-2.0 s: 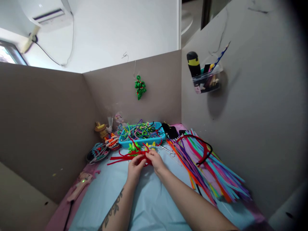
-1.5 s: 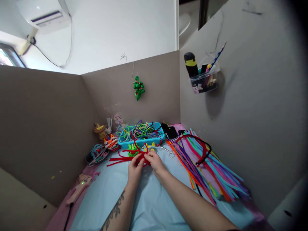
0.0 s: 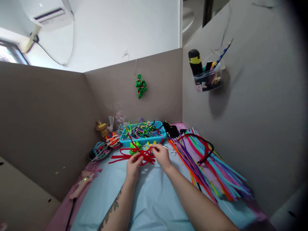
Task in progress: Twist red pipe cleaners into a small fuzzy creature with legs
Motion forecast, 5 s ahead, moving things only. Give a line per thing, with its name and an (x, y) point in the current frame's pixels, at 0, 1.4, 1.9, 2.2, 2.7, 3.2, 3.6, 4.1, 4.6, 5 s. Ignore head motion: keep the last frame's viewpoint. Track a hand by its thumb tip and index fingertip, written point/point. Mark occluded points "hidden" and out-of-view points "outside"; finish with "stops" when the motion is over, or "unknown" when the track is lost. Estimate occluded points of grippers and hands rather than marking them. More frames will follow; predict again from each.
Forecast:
right hand: (153, 149)/(150, 147) (145, 157)/(146, 153) (143, 160)/(145, 162) (140, 168)/(142, 168) (146, 155)/(146, 155) (148, 154)/(147, 155) (148, 155)/(149, 158) (147, 156)/(143, 153) (142, 161)/(137, 159) (144, 158)/(142, 160)

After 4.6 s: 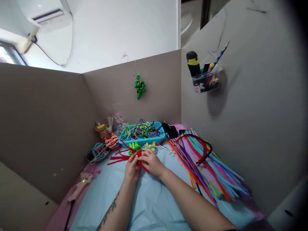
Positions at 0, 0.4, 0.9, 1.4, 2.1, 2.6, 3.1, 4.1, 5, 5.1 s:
red pipe cleaner creature: (139, 155) (139, 156) (146, 157) (140, 155) (141, 156) (143, 158) (146, 154) (142, 152) (141, 155) (140, 155)
left hand: (139, 156)/(136, 153) (139, 156)/(136, 154) (145, 159)/(142, 157) (142, 157)/(137, 152) (145, 159)/(140, 153) (145, 161)/(143, 154) (141, 157)/(137, 154) (143, 158)/(137, 159) (145, 159)/(138, 153) (145, 159)/(138, 152)
right hand: (142, 162)/(136, 160) (143, 159)/(141, 161) (149, 149)/(150, 152) (146, 156)/(146, 157) stops

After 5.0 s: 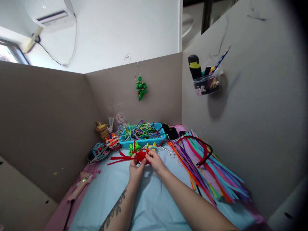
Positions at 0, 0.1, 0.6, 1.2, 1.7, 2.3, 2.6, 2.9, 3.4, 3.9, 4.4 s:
right hand: (146, 154)/(149, 160) (146, 154)/(149, 160) (146, 155)/(150, 159) (152, 154)/(148, 151) (154, 153)/(150, 152) (152, 152)/(149, 150) (151, 153)/(148, 152) (147, 156)/(145, 152) (147, 157)/(146, 149) (143, 161)/(143, 163) (146, 154)/(145, 158)

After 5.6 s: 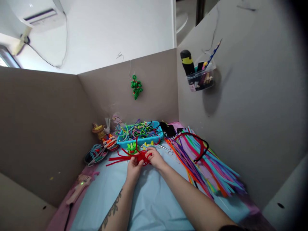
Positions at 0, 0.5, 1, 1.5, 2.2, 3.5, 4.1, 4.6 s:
left hand: (144, 160)/(139, 154) (138, 157)/(135, 155) (141, 159)/(138, 156) (139, 158)/(136, 153) (142, 159)/(137, 153) (146, 160)/(147, 161) (145, 161)/(146, 160) (143, 159)/(142, 158)
right hand: (146, 156)/(145, 157) (142, 160)/(141, 156) (145, 154)/(145, 155) (144, 154)/(145, 157) (146, 150)/(148, 155) (145, 152)/(149, 152) (145, 152)/(149, 153) (145, 152)/(146, 152)

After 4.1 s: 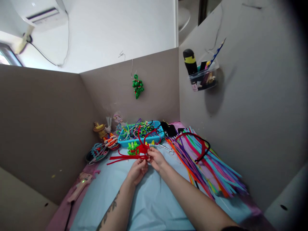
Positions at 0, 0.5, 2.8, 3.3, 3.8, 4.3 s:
left hand: (146, 160)/(147, 159) (144, 158)/(143, 158) (141, 156)/(143, 159) (142, 156)/(143, 162) (141, 156)/(141, 160) (144, 158)/(142, 157)

